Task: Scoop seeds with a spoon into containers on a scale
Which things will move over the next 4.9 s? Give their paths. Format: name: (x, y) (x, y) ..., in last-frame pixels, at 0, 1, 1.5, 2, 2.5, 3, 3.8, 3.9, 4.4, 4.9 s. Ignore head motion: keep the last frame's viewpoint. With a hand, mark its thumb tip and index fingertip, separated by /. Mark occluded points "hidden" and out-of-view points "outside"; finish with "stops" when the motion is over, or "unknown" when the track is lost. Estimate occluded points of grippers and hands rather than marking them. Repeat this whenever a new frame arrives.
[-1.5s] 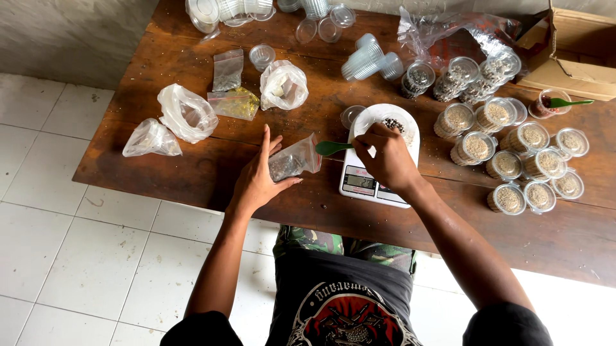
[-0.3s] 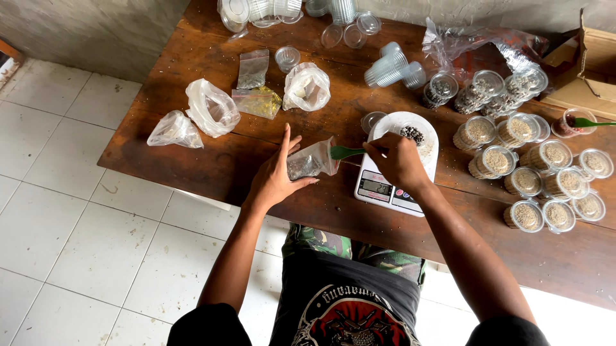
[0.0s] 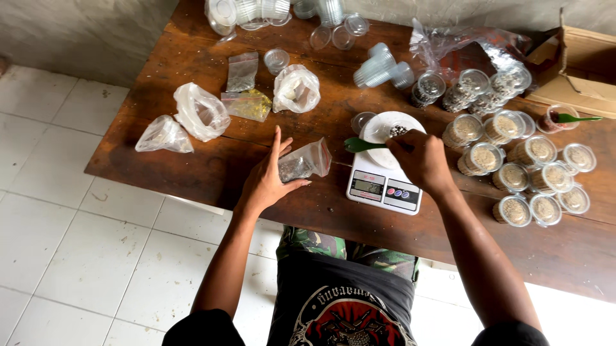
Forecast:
green plastic spoon: (360, 145) (424, 122) (412, 126) (335, 154) (314, 163) (332, 155) (403, 131) (413, 128) (427, 123) (416, 126)
left hand: (308, 184)/(276, 124) (310, 183)/(279, 127) (311, 183)/(282, 127) (310, 181)/(303, 146) (309, 184)/(298, 143) stops
right hand: (389, 143)/(389, 140) (452, 129)/(453, 135) (443, 133)/(443, 137) (357, 151)/(356, 150) (332, 159)/(333, 158) (349, 151)/(348, 152) (437, 134)/(437, 133) (444, 130)/(443, 132) (457, 131)/(455, 134) (444, 133)/(443, 137)

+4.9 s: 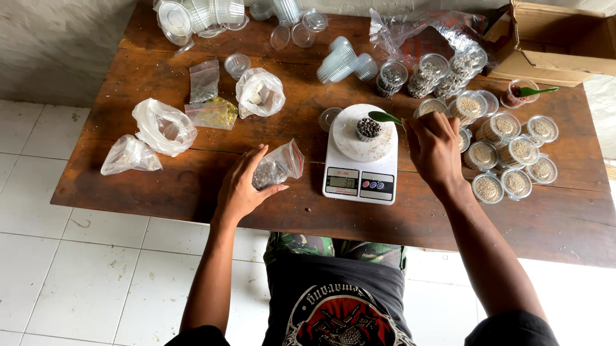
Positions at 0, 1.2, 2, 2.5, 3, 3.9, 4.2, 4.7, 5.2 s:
green plastic spoon: (383, 117) (308, 154) (293, 164) (291, 163) (290, 163) hidden hidden hidden hidden
small zip bag of dark seeds: (278, 166) (272, 170) (273, 169) (286, 154) stops
clear cup of dark seeds: (368, 129) (368, 129) (368, 129) (368, 129) (370, 130) (366, 130) (367, 129) (369, 113) (374, 109)
clear round lid: (330, 119) (330, 119) (330, 119) (359, 87) (382, 112) (367, 127) (368, 126) (371, 111) (375, 107)
left hand: (285, 188)/(267, 146) (286, 191)/(265, 145) (276, 186)/(250, 140) (328, 146)/(317, 115) (377, 143)/(367, 104) (359, 120)/(356, 125) (358, 119)/(357, 126) (360, 103)/(358, 112) (373, 92)/(376, 102)
right hand: (408, 123)/(408, 126) (324, 148)/(325, 148) (332, 149)/(320, 110) (346, 104)/(352, 76) (377, 114)/(376, 103) (376, 137)/(374, 126) (379, 121)/(381, 124) (384, 104)/(382, 105) (387, 105)/(383, 102)

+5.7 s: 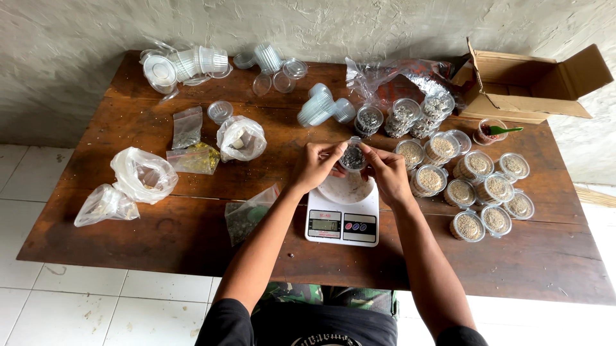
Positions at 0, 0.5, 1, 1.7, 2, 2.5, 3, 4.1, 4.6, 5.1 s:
clear cup of dark seeds: (352, 157) (348, 163) (350, 157) (355, 164) (358, 168) (356, 165) (357, 160) (357, 162) (357, 155) (354, 152)
clear round lid: (352, 155) (348, 161) (350, 156) (355, 162) (358, 166) (355, 163) (357, 158) (356, 160) (357, 153) (354, 150)
left hand: (347, 146)/(350, 146) (347, 140)/(338, 172) (356, 169)/(353, 146) (346, 159)/(353, 150) (350, 159)/(354, 144) (346, 154)/(354, 145) (348, 157)/(345, 170) (350, 159)/(355, 145) (348, 163)/(347, 139) (351, 166)/(353, 174)
right hand: (364, 148)/(358, 157) (356, 146)/(349, 172) (360, 154)/(356, 147) (369, 150)/(358, 144) (371, 150)/(360, 158) (366, 150)/(359, 176) (369, 148)/(362, 175) (367, 150)/(353, 161) (365, 153)/(361, 141) (360, 154)/(361, 143)

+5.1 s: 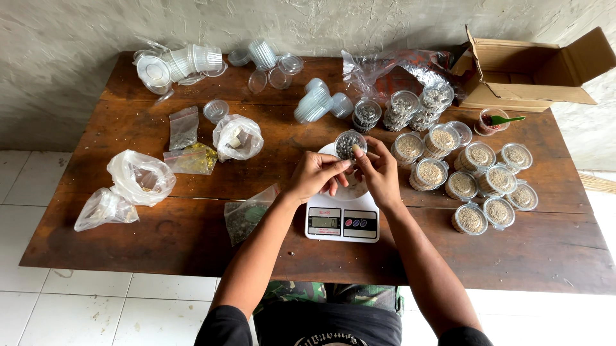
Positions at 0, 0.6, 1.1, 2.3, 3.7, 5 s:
clear cup of dark seeds: (350, 147) (348, 149) (345, 148) (367, 104) (360, 104) (370, 98)
clear round lid: (350, 145) (348, 147) (345, 146) (364, 103) hidden (370, 96)
left hand: (348, 162)/(350, 169) (341, 152)/(340, 164) (343, 152)/(339, 161) (279, 125)/(279, 150) (278, 124)/(281, 135) (318, 117)/(313, 86)
right hand: (357, 149)/(358, 138) (358, 150)/(363, 128) (340, 168)/(341, 127) (357, 124)/(360, 91) (358, 121)/(351, 83) (315, 114)/(320, 110)

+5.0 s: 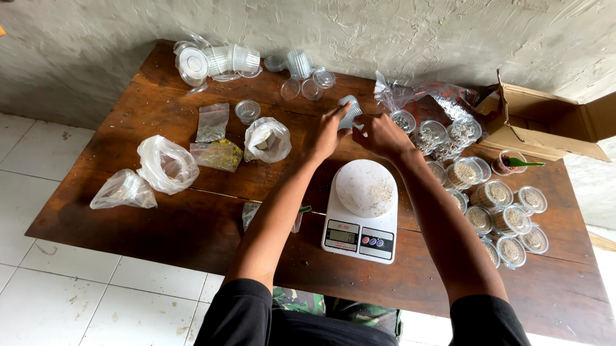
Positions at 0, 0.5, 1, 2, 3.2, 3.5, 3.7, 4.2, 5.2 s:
small zip bag of dark seeds: (251, 214) (251, 214) (251, 214) (251, 214) (269, 220) (280, 215) (293, 212) (303, 216) (299, 223)
empty clear plastic cup: hidden hidden hidden (364, 105) (312, 191) (354, 176) (364, 187) stops
left hand: (350, 133)/(351, 103) (350, 134)/(350, 105) (350, 133)/(351, 104) (343, 139)/(343, 99) (301, 222)/(289, 215) (285, 216)/(285, 214) (290, 210)/(290, 209) (304, 211)/(302, 209) (300, 213)/(295, 207)
right hand: (350, 130)/(354, 127) (353, 130)/(356, 125) (350, 132)/(354, 128) (377, 123)/(374, 117) (328, 190)/(321, 188) (374, 175)/(371, 180) (389, 191)/(386, 196) (397, 197)/(385, 197) (317, 221)/(312, 223)

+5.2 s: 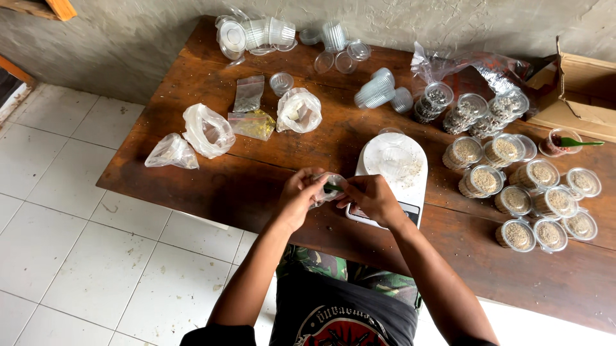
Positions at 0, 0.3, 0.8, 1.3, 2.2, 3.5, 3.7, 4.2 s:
green plastic spoon: (332, 188) (330, 189) (330, 189) (359, 194) (345, 222) (342, 215) (344, 186) hidden
left hand: (327, 178)/(323, 173) (321, 171)/(320, 183) (318, 169)/(319, 178) (320, 172)/(320, 169) (315, 166)/(321, 174) (321, 193)/(322, 173) (318, 196)/(321, 177) (319, 185)/(320, 176)
right hand: (343, 186)/(338, 189) (342, 192)/(339, 183) (341, 198)/(340, 191) (359, 166)/(353, 173) (342, 179)/(336, 186) (333, 185)/(333, 172) (330, 188)/(339, 168) (335, 184)/(338, 183)

